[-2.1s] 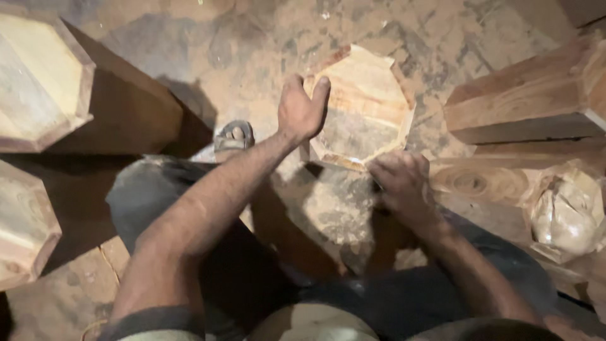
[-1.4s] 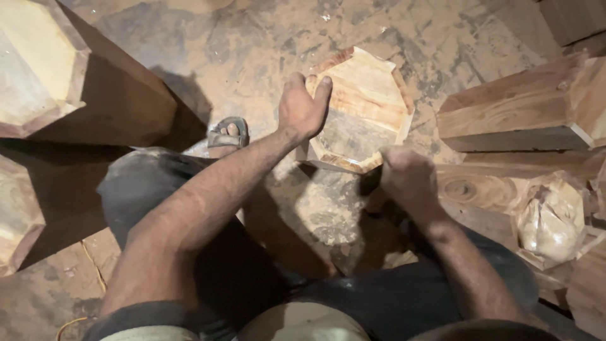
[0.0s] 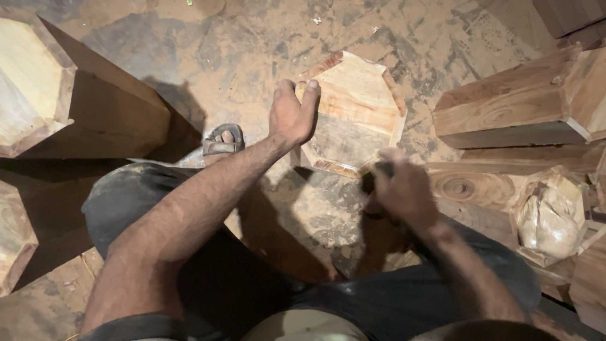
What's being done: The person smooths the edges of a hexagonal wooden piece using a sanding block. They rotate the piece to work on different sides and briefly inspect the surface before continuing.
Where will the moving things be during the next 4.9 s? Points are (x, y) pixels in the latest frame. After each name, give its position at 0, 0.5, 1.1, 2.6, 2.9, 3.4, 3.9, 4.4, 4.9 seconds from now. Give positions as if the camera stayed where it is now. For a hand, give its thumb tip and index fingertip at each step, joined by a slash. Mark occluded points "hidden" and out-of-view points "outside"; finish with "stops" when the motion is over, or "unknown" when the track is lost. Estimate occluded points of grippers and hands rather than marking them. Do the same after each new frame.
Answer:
octagonal wooden column: (351, 116) (344, 116) (343, 117) (350, 172) (356, 166) (350, 191) (324, 137) (301, 107) (297, 116)
small dark flat scraper (sanding block): (382, 170) (393, 143) (357, 170) (430, 134) (439, 142) (443, 186) (413, 156) (380, 123) (383, 114)
left hand: (314, 84)/(295, 89) (283, 56)/(305, 90) (287, 54)/(313, 79) (290, 146)/(284, 147) (294, 123)/(284, 130) (285, 124)/(302, 131) (273, 89)/(292, 92) (195, 62)/(213, 54) (221, 84)/(222, 68)
right hand: (382, 169)/(387, 153) (389, 148)/(389, 133) (357, 173)/(355, 156) (435, 131)/(434, 125) (444, 140)/(449, 129) (442, 181)/(441, 183) (341, 105)/(335, 108) (385, 63)/(382, 62) (396, 53)/(398, 51)

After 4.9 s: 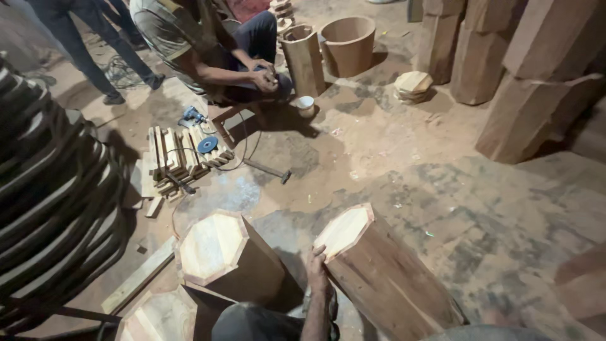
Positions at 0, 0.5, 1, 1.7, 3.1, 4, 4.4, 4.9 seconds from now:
octagonal wooden column: (383, 279) (414, 292) (436, 330) (441, 330) stops
small dark flat scraper (sanding block): (478, 283) (475, 271) outside outside outside outside outside outside
left hand: (323, 253)/(325, 242) (396, 300)/(385, 272) (382, 310)/(384, 283) outside outside outside outside outside
right hand: (472, 226)/(477, 224) (480, 269)/(470, 262) outside outside outside outside outside outside

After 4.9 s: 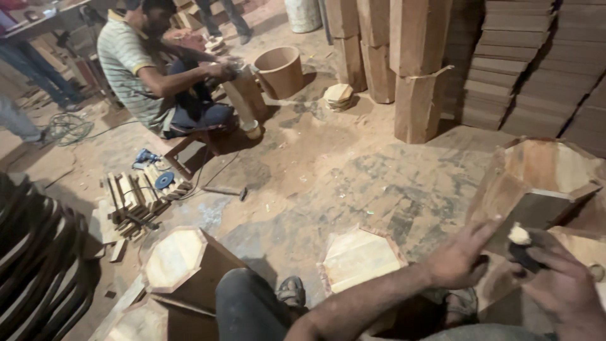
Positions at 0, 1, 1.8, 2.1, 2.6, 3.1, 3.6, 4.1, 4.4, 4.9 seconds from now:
octagonal wooden column: (362, 263) (362, 263) (362, 263) (362, 263) (361, 264) (367, 265) (365, 263) (365, 263) (358, 254) (352, 249)
small dark flat scraper (sanding block): (524, 254) (400, 233) (430, 248) (443, 254) (438, 255) (439, 263) (415, 246) (429, 247) (461, 271) (425, 290)
left hand: (483, 263)/(498, 217) (352, 260)/(348, 230) (324, 249)/(326, 257) (332, 258)/(333, 259) (347, 259)/(345, 253) (354, 243)/(354, 235) (343, 227)/(346, 231) (340, 246)/(336, 243) (335, 249)/(340, 253) (341, 247)/(340, 247)
right hand: (538, 250)/(526, 234) (405, 227)/(396, 217) (433, 248)/(423, 239) (448, 248)/(441, 243) (439, 248)/(431, 243) (440, 256)/(437, 250) (420, 243)/(415, 236) (432, 247)/(427, 242) (463, 272)/(456, 268) (446, 299)/(430, 288)

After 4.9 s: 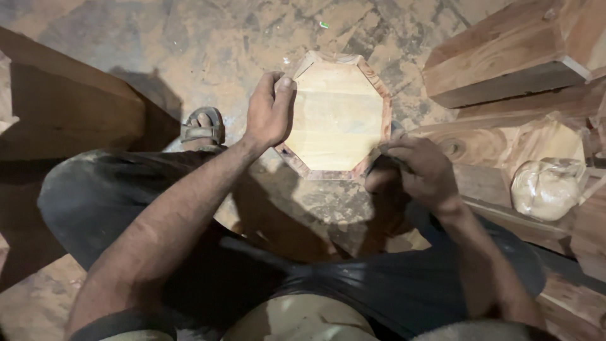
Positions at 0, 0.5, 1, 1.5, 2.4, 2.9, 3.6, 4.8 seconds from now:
small dark flat scraper (sanding block): (383, 152) (380, 149) (379, 157) (366, 169) (375, 150) (380, 139) (397, 129) (397, 149)
right hand: (400, 163)/(389, 152) (395, 165)/(379, 153) (384, 164)/(376, 152) (386, 176)/(365, 166) (382, 179)/(361, 167) (387, 146)/(379, 135) (396, 128)/(398, 120) (406, 151)/(389, 142)

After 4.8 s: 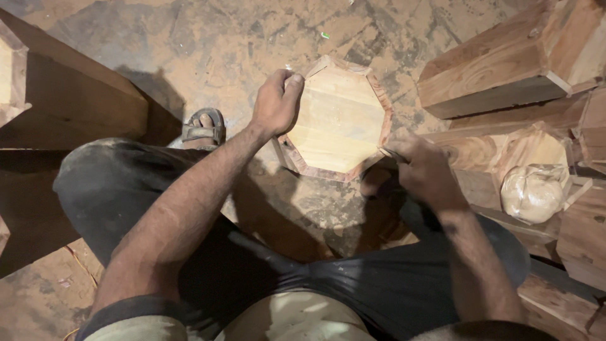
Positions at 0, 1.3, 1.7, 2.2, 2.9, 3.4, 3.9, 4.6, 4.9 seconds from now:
octagonal wooden column: (335, 120) (315, 116) (318, 114) (318, 116) (321, 113) (319, 113) (315, 116) (297, 111) (296, 104)
small dark flat scraper (sanding block): (393, 154) (355, 155) (322, 161) (367, 161) (326, 169) (322, 162) (358, 161) (374, 147) (330, 148)
left hand: (296, 79)/(292, 78) (288, 71)/(284, 56) (290, 67)/(286, 52) (291, 69)/(288, 55) (293, 64)/(290, 54) (289, 64)/(288, 57) (285, 67)/(278, 59) (253, 77)/(245, 71) (259, 70)/(245, 60)
right hand: (402, 156)/(386, 147) (368, 161)/(348, 150) (334, 166)/(326, 162) (373, 175)/(355, 158) (335, 176)/(321, 160) (332, 163)/(314, 155) (365, 163)/(354, 158) (372, 145)/(358, 142) (338, 149)/(331, 141)

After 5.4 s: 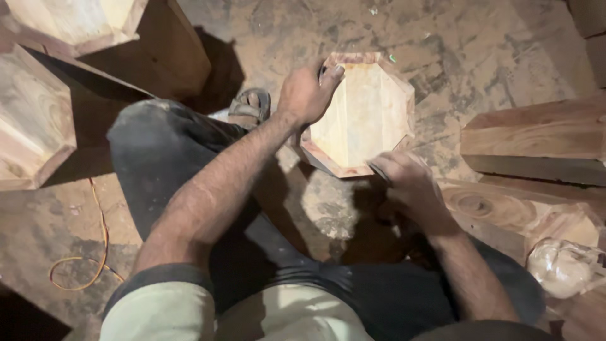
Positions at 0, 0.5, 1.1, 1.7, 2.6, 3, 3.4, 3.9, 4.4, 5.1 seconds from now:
octagonal wooden column: (358, 116) (356, 115) (348, 117) (343, 120) (369, 141) (370, 136) (372, 137) (374, 137) stops
small dark flat scraper (sanding block): (378, 171) (360, 177) (367, 176) (397, 160) (418, 189) (414, 191) (392, 190) (389, 201) (381, 200) (374, 200)
left hand: (340, 72)/(327, 57) (337, 71)/(323, 72) (325, 72)/(315, 63) (331, 79)/(304, 76) (380, 101)/(368, 86) (350, 104)/(332, 65) (350, 104)/(329, 88) (353, 105)/(335, 92) (357, 101)/(338, 86) (357, 102)/(337, 86)
right hand: (381, 181)/(371, 163) (374, 183)/(359, 168) (376, 185)/(369, 174) (397, 157)/(388, 140) (425, 191)/(417, 183) (413, 194)/(412, 182) (390, 215)/(387, 190) (398, 218)/(388, 189) (383, 216)/(375, 191) (382, 220)/(373, 197)

